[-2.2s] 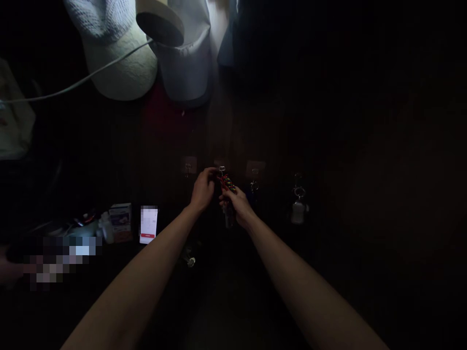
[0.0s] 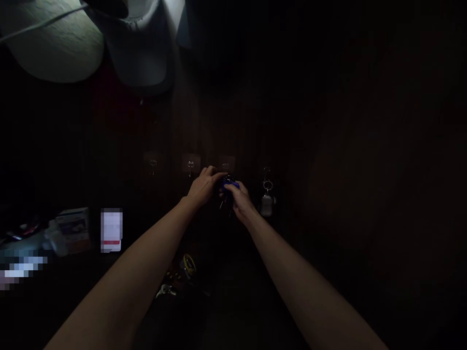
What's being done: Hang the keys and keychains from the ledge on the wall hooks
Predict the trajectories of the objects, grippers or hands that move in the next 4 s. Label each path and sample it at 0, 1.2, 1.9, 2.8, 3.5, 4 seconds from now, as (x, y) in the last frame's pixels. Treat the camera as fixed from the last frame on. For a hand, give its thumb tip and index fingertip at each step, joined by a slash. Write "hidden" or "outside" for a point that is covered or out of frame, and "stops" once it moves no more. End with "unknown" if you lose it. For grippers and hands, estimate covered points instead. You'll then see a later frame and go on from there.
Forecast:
key bunch with blue tag: (228, 189) (202, 303) stops
keychain with gray fob: (267, 203) (268, 205) (266, 202) (270, 219) (222, 288) (222, 288)
left hand: (217, 183)/(228, 174) (218, 245)/(226, 238) (251, 187)/(264, 176) (249, 195)/(260, 184) (152, 297)/(158, 277) (166, 319)/(174, 287)
right hand: (226, 184)/(229, 181) (268, 213)/(274, 205) (264, 197)/(268, 195) (265, 209)/(266, 206) (238, 278)/(232, 275) (223, 294)/(216, 286)

